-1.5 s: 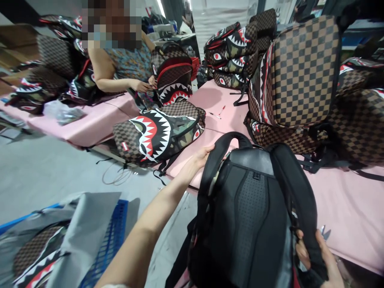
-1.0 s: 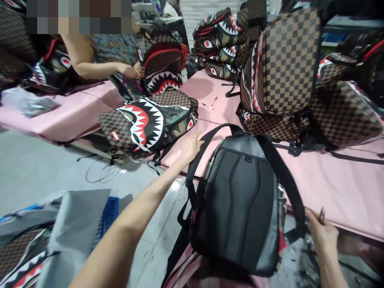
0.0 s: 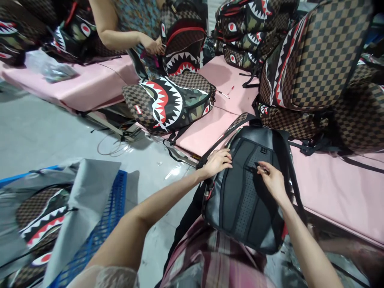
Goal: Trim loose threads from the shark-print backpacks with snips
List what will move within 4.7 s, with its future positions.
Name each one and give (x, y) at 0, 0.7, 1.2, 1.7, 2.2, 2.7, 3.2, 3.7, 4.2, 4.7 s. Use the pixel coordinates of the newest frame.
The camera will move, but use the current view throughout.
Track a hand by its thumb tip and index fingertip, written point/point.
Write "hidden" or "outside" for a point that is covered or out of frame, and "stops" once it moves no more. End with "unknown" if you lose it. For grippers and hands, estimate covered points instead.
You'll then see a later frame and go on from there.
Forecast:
black thread snips: (260, 167) (231, 169) (244, 175) (239, 175) (229, 167) (227, 167) (225, 167) (225, 167) (225, 166) (266, 155)
left hand: (231, 167)/(231, 166) (224, 164)/(226, 168) (221, 169)/(223, 165) (219, 168)/(220, 167) (219, 167)/(218, 169) (216, 168)/(218, 169) (217, 167)/(219, 168) (216, 167)/(219, 168) (217, 167)/(219, 168) (241, 147)/(240, 152)
right hand: (261, 167)/(259, 163) (234, 169)/(236, 172) (247, 177)/(247, 174) (243, 177)/(243, 174) (232, 168)/(231, 166) (230, 168)/(229, 166) (229, 168)/(226, 166) (229, 168)/(226, 166) (229, 167)/(226, 166) (257, 155)/(257, 155)

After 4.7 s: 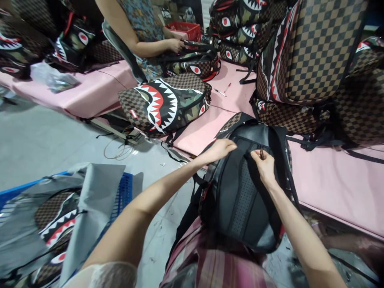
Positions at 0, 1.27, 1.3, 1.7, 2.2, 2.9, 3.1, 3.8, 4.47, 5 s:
black thread snips: (262, 153) (273, 191) (273, 191) (264, 167) (255, 167) (256, 166) (268, 158) (261, 164) (270, 158) (269, 161)
left hand: (235, 145)/(235, 150) (244, 174)/(252, 176) (244, 175)/(251, 176) (244, 172)/(249, 173) (244, 169)/(248, 172) (243, 169)/(248, 170) (243, 166)/(249, 167) (247, 165)/(249, 162) (250, 163)/(253, 165) (250, 161)/(248, 163)
right hand: (252, 153)/(253, 152) (275, 184)/(267, 179) (275, 185)/(266, 179) (269, 168)/(263, 163) (257, 166)/(257, 168) (258, 163)/(259, 165) (261, 154)/(262, 158) (259, 165)/(260, 167) (264, 155)/(265, 159) (264, 160)/(265, 163)

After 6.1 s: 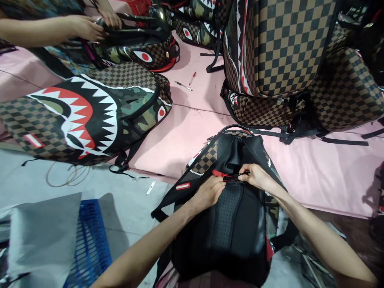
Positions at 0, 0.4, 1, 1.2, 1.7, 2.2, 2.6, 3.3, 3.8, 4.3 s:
black thread snips: (241, 174) (241, 174) (239, 173) (246, 166) (251, 166) (252, 171) (248, 172) (260, 169) (310, 189) (283, 262)
left hand: (223, 188)/(227, 186) (222, 188)/(227, 185) (223, 186)/(226, 186) (224, 178)/(228, 178) (231, 177)/(229, 179) (228, 174)/(227, 178) (228, 174)/(227, 178) (225, 200)/(220, 203) (232, 181)/(232, 176) (191, 256)/(199, 241)
right hand: (239, 178)/(240, 177) (239, 176)/(240, 176) (238, 176)/(239, 176) (239, 167)/(241, 167) (242, 166)/(244, 167) (244, 172)/(245, 175) (241, 173)/(246, 180) (250, 171)/(251, 161) (300, 192)/(285, 189) (274, 261)/(277, 263)

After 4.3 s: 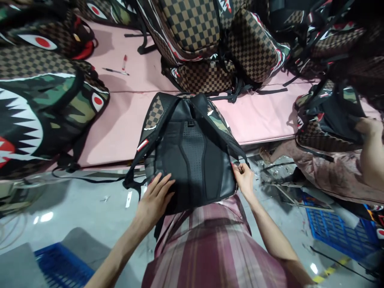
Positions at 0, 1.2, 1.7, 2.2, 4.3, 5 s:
shark-print backpack with black padded back: (189, 154) (204, 139) (202, 140) (201, 141) hidden (173, 131)
black thread snips: (241, 168) (246, 173) (207, 192) (251, 174) hidden hidden
left hand: (172, 193)/(176, 182) (202, 191)/(202, 178) (186, 188)/(181, 180) (188, 179)/(185, 171) unknown
right hand: (234, 169)/(238, 172) (242, 168)/(238, 162) (205, 190)/(198, 190) (237, 173)/(237, 173) (137, 68)/(133, 70) (114, 71)/(114, 69)

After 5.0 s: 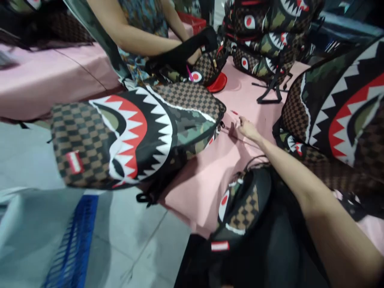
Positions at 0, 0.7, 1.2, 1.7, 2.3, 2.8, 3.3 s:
shark-print backpack with black padded back: (264, 236) outside outside outside outside outside outside
black and white pen: (238, 126) hidden outside outside outside outside outside
left hand: (230, 278)/(235, 277) outside outside outside outside outside outside

